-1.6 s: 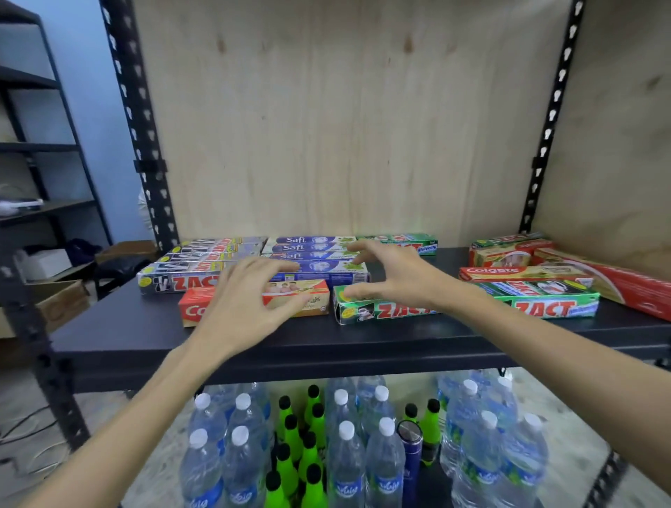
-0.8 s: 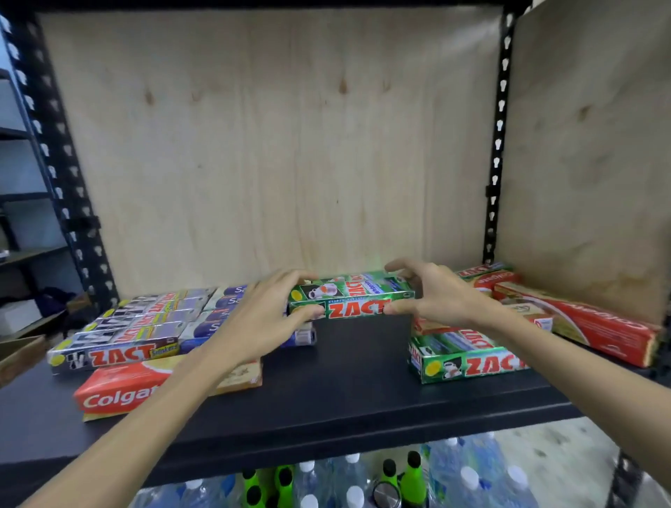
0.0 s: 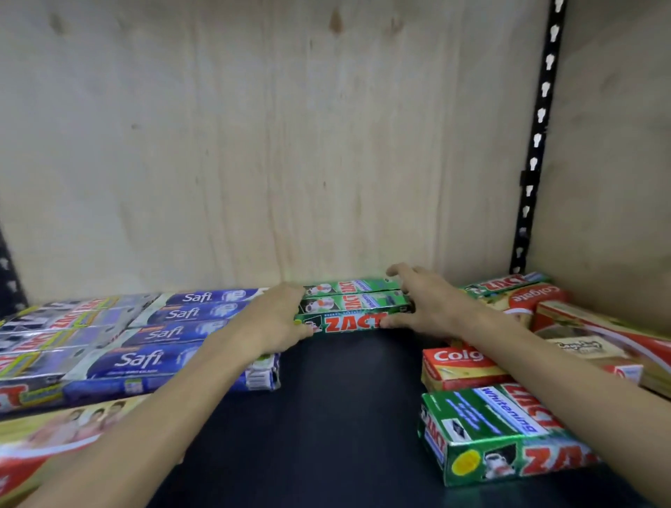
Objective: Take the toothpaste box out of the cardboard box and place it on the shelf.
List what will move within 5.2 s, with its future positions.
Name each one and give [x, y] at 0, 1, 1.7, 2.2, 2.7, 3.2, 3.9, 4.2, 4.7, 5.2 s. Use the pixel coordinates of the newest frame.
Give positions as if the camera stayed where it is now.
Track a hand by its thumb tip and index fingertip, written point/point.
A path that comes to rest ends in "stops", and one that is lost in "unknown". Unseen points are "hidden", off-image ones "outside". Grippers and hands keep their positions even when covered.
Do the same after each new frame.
green Zact toothpaste box: [508, 432] [508, 432] [508, 432] [527, 442] [422, 463] outside [348, 473] [334, 463] [350, 366] [355, 334]
left hand: [314, 328]/[308, 297] [303, 323]/[304, 291] [409, 336]/[391, 305] [502, 485]/[447, 387] [340, 477]/[328, 391] outside/[407, 497] outside/[294, 427] outside/[267, 421] [286, 424]/[274, 339] [328, 341]/[314, 309]
right hand: [380, 324]/[386, 271] [373, 322]/[390, 267] [451, 312]/[458, 284] [618, 417]/[585, 387] outside/[522, 399] outside/[526, 479] [458, 490]/[451, 389] [417, 478]/[412, 356] [419, 372]/[421, 307] [403, 344]/[404, 307]

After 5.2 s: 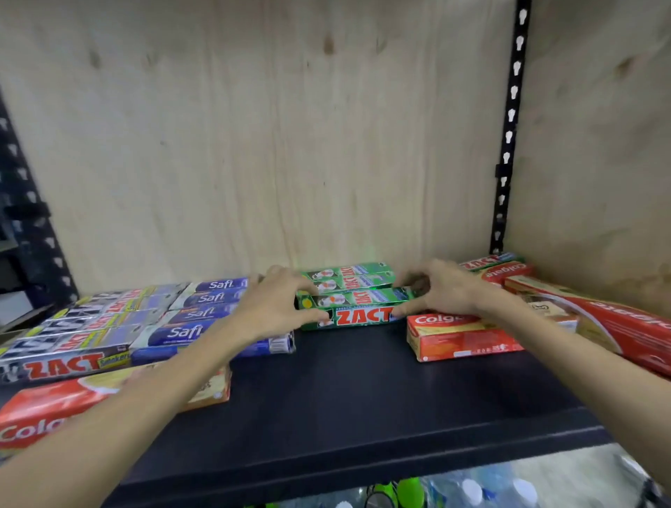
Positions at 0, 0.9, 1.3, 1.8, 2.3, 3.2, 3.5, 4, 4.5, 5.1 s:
green Zact toothpaste box: [488, 261] [488, 261] [488, 261] [462, 263] [459, 230] [354, 326] [351, 326] [361, 315] [370, 424] [367, 461]
left hand: [332, 313]/[320, 290] [320, 315]/[311, 284] [408, 273]/[399, 261] [443, 267]/[426, 267] [422, 232]/[418, 223] [337, 330]/[310, 287] [334, 330]/[312, 298] [336, 315]/[311, 291] [323, 401]/[309, 360] [334, 412]/[316, 404]
right hand: [393, 314]/[394, 285] [376, 306]/[393, 268] [464, 247]/[466, 250] [480, 255]/[470, 251] [466, 218]/[466, 205] [399, 314]/[400, 282] [399, 312]/[400, 284] [393, 319]/[397, 279] [425, 409]/[426, 343] [464, 414]/[409, 423]

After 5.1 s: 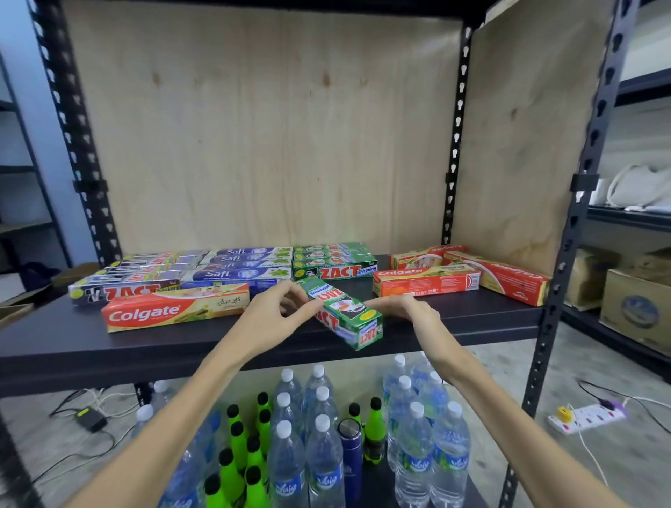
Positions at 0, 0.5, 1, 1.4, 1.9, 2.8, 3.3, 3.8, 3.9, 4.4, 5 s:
green Zact toothpaste box: [339, 311] [319, 305] [317, 275] [340, 267] [335, 276] [335, 276] [343, 278] stops
red and gold Colgate toothpaste box: [428, 258] [428, 258] [428, 258] [428, 258] [428, 258] [428, 258] [428, 258] [414, 250] stops
left hand: [322, 303]/[310, 305] [311, 319]/[311, 288] [295, 283]/[280, 263] [314, 267]/[306, 255] [315, 276]/[305, 258] [311, 282]/[301, 257] [346, 243]/[343, 241] [402, 255]/[395, 251] [395, 249]/[391, 246] [387, 246]/[388, 243] [390, 250]/[385, 238]
right hand: [395, 304]/[364, 310] [347, 305]/[341, 290] [346, 269]/[347, 249] [363, 261]/[366, 247] [361, 265]/[364, 253] [365, 263]/[369, 247] [411, 228]/[400, 216] [422, 256]/[417, 242] [418, 253]/[415, 240] [436, 234]/[428, 235] [432, 241]/[426, 237]

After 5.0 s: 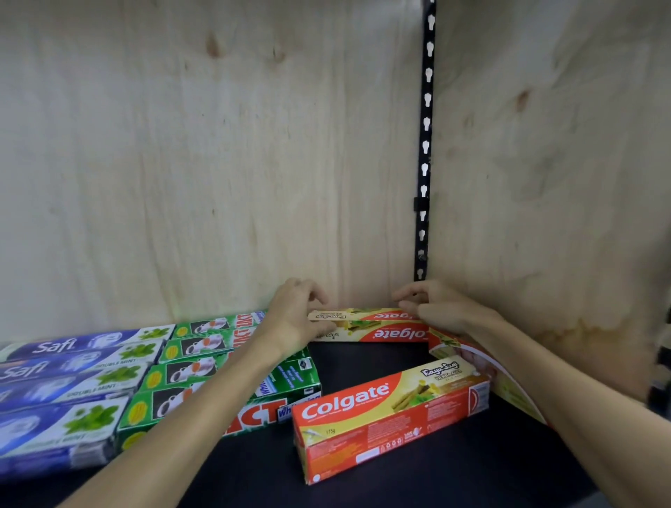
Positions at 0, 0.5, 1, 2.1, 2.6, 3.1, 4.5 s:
red and gold Colgate toothpaste box: [369, 325] [368, 321] [347, 282] [198, 362] [211, 353] [333, 300] [361, 309]
left hand: [336, 323]/[328, 305] [329, 319]/[323, 299] [302, 276]/[300, 251] [214, 414]/[206, 347] [182, 392]/[182, 345] [302, 317]/[291, 290] [367, 463]/[337, 399]
right hand: [401, 303]/[392, 295] [386, 320]/[387, 294] [367, 301]/[373, 251] [283, 348]/[278, 304] [281, 351]/[283, 306] [371, 309]/[373, 282] [435, 432]/[409, 362]

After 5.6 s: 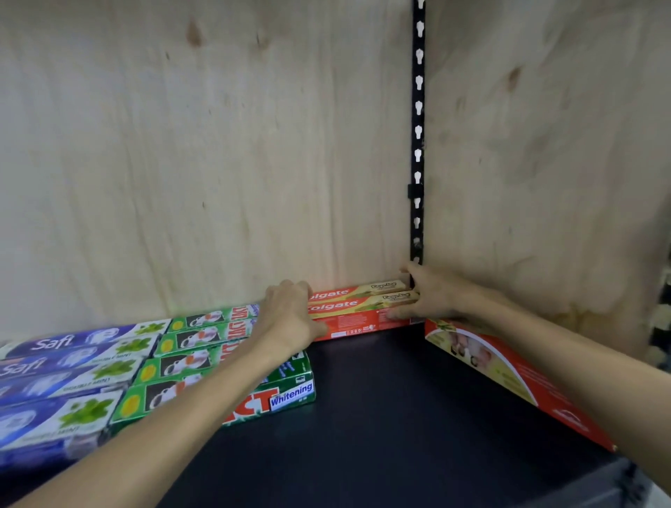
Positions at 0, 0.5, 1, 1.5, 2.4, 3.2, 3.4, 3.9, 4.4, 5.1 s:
red and gold Colgate toothpaste box: [508, 377] [508, 377] [438, 382] [394, 390] [410, 375] [371, 330] [369, 325] [370, 326] stops
left hand: [328, 326]/[310, 297] [396, 328]/[381, 307] [466, 382]/[463, 367] [382, 443]/[380, 376] [393, 446]/[365, 352] [348, 344]/[313, 307] [340, 343]/[314, 306] [336, 342]/[314, 304] [352, 319]/[332, 294] outside
right hand: [385, 315]/[399, 268] [433, 320]/[452, 292] [475, 394]/[462, 369] [480, 365]/[468, 332] [468, 407]/[484, 341] [412, 343]/[423, 318] [407, 339]/[420, 284] [398, 335]/[422, 279] [402, 330]/[411, 286] outside/[130, 405]

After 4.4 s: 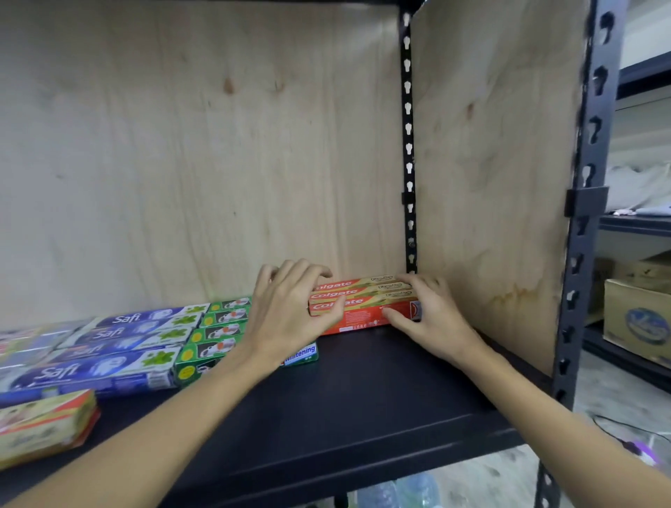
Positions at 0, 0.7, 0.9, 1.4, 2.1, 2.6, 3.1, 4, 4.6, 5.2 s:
red and gold Colgate toothpaste box: [46, 427] [46, 427] [46, 427] [96, 413] [217, 386] [210, 387] [305, 378] [383, 346] [369, 327] [367, 321]
left hand: [342, 296]/[329, 278] [37, 432]/[31, 362] outside outside [38, 421]/[71, 423] [42, 407]/[56, 420] [193, 447]/[188, 403] [349, 371]/[328, 340] [345, 340]/[318, 303] [346, 341]/[315, 309]
right hand: [386, 308]/[396, 275] [147, 422]/[192, 344] [9, 462]/[77, 369] [45, 457]/[64, 412] [214, 400]/[222, 377] [193, 425]/[219, 381] [340, 401]/[350, 336] [424, 348]/[441, 295] [410, 327]/[427, 287] [400, 326]/[426, 280]

